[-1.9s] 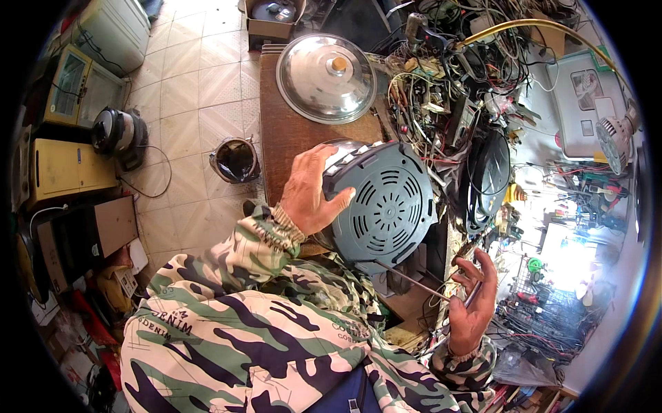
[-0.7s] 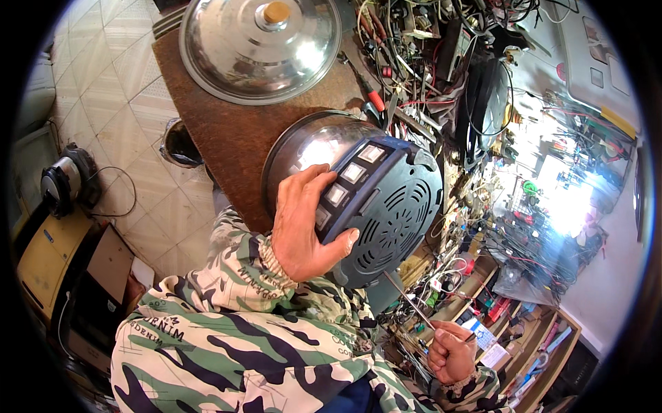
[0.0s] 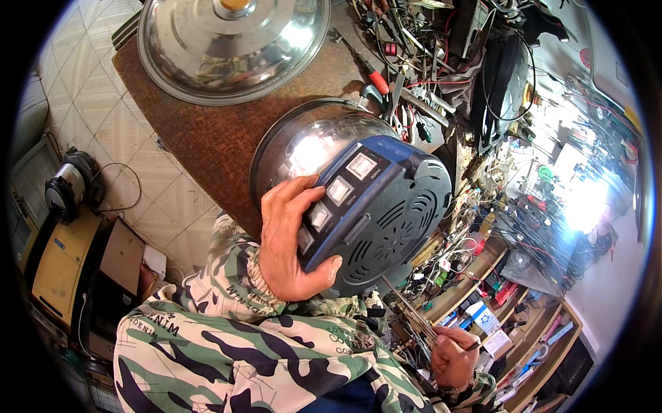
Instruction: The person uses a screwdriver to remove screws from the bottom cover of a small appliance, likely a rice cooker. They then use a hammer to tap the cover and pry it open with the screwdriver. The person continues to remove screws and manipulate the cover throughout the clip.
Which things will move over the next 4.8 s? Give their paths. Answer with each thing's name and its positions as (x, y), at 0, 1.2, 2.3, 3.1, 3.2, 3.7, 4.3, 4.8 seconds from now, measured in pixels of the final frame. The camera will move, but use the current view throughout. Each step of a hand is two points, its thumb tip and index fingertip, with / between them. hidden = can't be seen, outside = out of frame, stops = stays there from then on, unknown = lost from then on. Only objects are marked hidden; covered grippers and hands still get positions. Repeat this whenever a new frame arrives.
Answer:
electric cooker pot with gray vented base: (360, 201) (371, 206) (367, 202) (371, 211) (371, 217) (369, 206) (341, 180) (325, 169)
metal T-handle screwdriver: (417, 314) (407, 323) (410, 317) (410, 317) (410, 315) (407, 307) (398, 252) (385, 234)
left hand: (334, 259)/(317, 189) (326, 264)/(304, 187) (326, 265)/(302, 189) (323, 263)/(300, 181) (322, 259)/(299, 180) (302, 214)/(299, 154) (272, 189)/(274, 147) (250, 178)/(260, 148)
right hand: (440, 339)/(433, 333) (429, 351)/(425, 343) (439, 345)/(429, 339) (439, 338)/(430, 336) (440, 335)/(429, 335) (432, 332)/(418, 327) (399, 277)/(396, 266) (390, 255)/(387, 248)

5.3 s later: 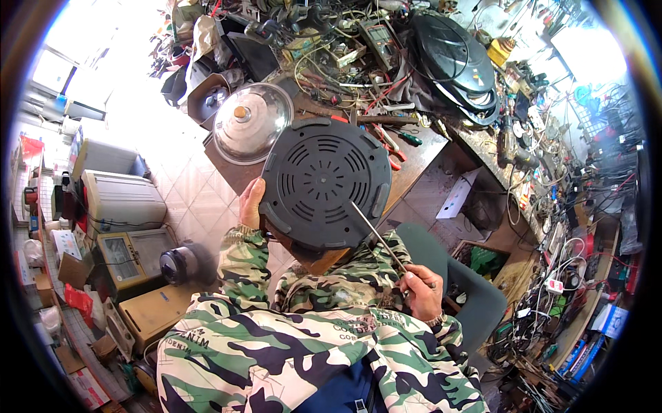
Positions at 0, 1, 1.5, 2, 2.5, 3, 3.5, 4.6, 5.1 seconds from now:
electric cooker pot with gray vented base: (325, 184) (310, 200) (309, 190) (303, 188) (311, 170) (315, 163) (307, 148) (303, 153) (301, 160)
metal T-handle screwdriver: (385, 246) (377, 142) (372, 137) stops
left hand: (259, 180)/(271, 176) (239, 231)/(255, 218) (254, 222)/(264, 224) (234, 198)/(233, 204) (244, 154)/(230, 173) (246, 140)/(229, 157) (217, 116)/(218, 133) (214, 121)/(213, 125) (221, 128)/(214, 129)
right hand: (408, 275)/(402, 268) (380, 140)/(380, 129) (361, 161)/(363, 147) (370, 174)/(359, 171) (374, 169)/(356, 171) (375, 168)/(354, 170) (370, 147)/(351, 160) (367, 165)/(349, 170) (364, 180)/(345, 181)

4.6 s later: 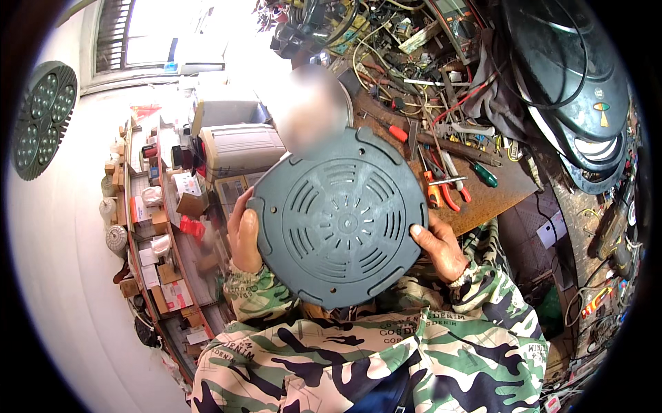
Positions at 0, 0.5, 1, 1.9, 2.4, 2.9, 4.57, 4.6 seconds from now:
electric cooker pot with gray vented base: (339, 218) (338, 224) (335, 225) (327, 217) (323, 217) (324, 218) (337, 216) (337, 216)
left hand: (246, 211)/(258, 187) (247, 228)/(259, 195) (246, 231)/(259, 196) (227, 217)/(247, 197) unknown
right hand: (414, 227)/(405, 215) (408, 241)/(402, 222) (403, 247)/(399, 223) (413, 218)/(396, 212) (407, 218)/(393, 212) (409, 218)/(392, 211) (433, 184)/(415, 201) (433, 185)/(415, 202)

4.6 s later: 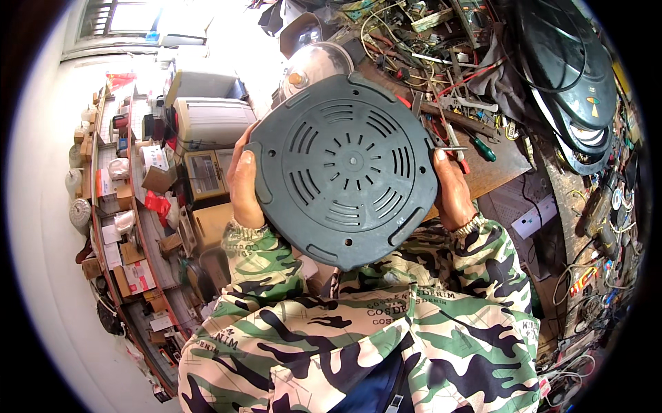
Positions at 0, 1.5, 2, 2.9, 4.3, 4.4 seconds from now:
electric cooker pot with gray vented base: (343, 169) (350, 199) (343, 207) (346, 197) (345, 195) (345, 190)
metal T-handle screwdriver: (448, 144) (448, 144) (448, 144) hidden (474, 131) (486, 128)
left hand: (242, 153)/(255, 123) (286, 207)/(293, 185) (288, 205)/(290, 190) (283, 185)/(272, 174) stops
right hand: (441, 148)/(418, 167) (399, 178)/(411, 168) (382, 198)/(397, 182) (420, 121)/(429, 110) (474, 144)/(483, 142) (478, 142)/(483, 137)

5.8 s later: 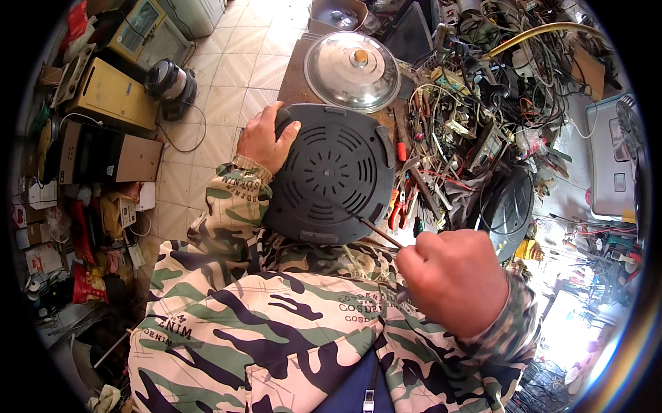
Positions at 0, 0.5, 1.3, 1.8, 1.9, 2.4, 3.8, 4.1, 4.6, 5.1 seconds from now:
metal T-handle screwdriver: (385, 235) (388, 222) (355, 221) (365, 225) (364, 226) (381, 232) (396, 253) (415, 249) (407, 242) (379, 214)
hammer with dark handle: (420, 183) (420, 183) (420, 183) (418, 183) (425, 179) (500, 294) (467, 304) (573, 356) (469, 313) (457, 206)
left hand: (297, 122)/(282, 101) (370, 235)/(381, 219) (361, 228)/(360, 220) (359, 227)/(361, 220) (359, 226)/(361, 219) (364, 225)/(364, 219) (392, 244)/(412, 233) (398, 246)/(419, 235) (385, 238)/(410, 228) (370, 215)/(377, 215)
right hand: (416, 273)/(424, 267) (407, 249)/(419, 244) (401, 203)/(410, 203) (414, 195)/(420, 193) (420, 193)/(425, 194) (467, 319)/(480, 298) (445, 328)/(463, 307) (496, 375)/(526, 354) (447, 330)/(467, 313) (419, 225)/(422, 226)

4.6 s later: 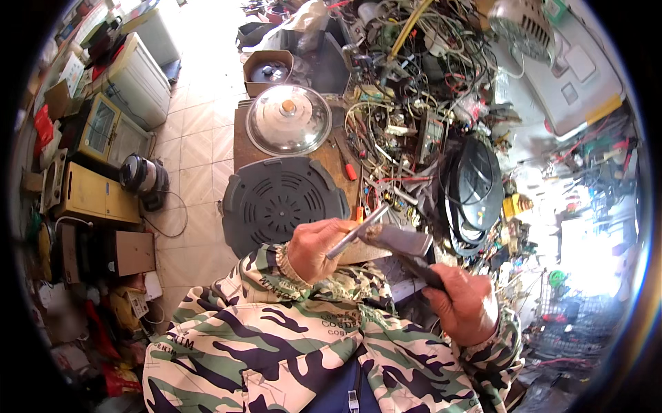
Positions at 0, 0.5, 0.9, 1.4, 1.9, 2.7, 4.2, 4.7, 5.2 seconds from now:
electric cooker pot with gray vented base: (283, 206) (283, 206) (282, 214) (275, 220) (254, 244) (255, 241) (250, 248) (265, 260) (266, 259)
metal T-handle screwdriver: (355, 233) (304, 220) (170, 150) (194, 211) (209, 300) (207, 251) (233, 328) (250, 329) (204, 279)
hammer with dark handle: (410, 258) (391, 193) (352, 218) (349, 207) (306, 184) (358, 183) (279, 167) (247, 172) (268, 175)
left hand: (344, 240)/(357, 223) (321, 225)/(328, 224) (183, 158)/(191, 165) (196, 211)/(201, 219) (197, 286)/(206, 287) (187, 248)/(197, 242) (202, 310)/(218, 317) (214, 314)/(229, 319) (192, 258)/(204, 263)
right hand: (425, 290)/(432, 267) (378, 222)/(382, 222) (328, 250)/(338, 241) (328, 236)/(336, 230) (298, 214)/(304, 207) (341, 216)/(345, 216) (277, 205)/(279, 195) (254, 209)/(260, 201) (268, 211)/(278, 208)

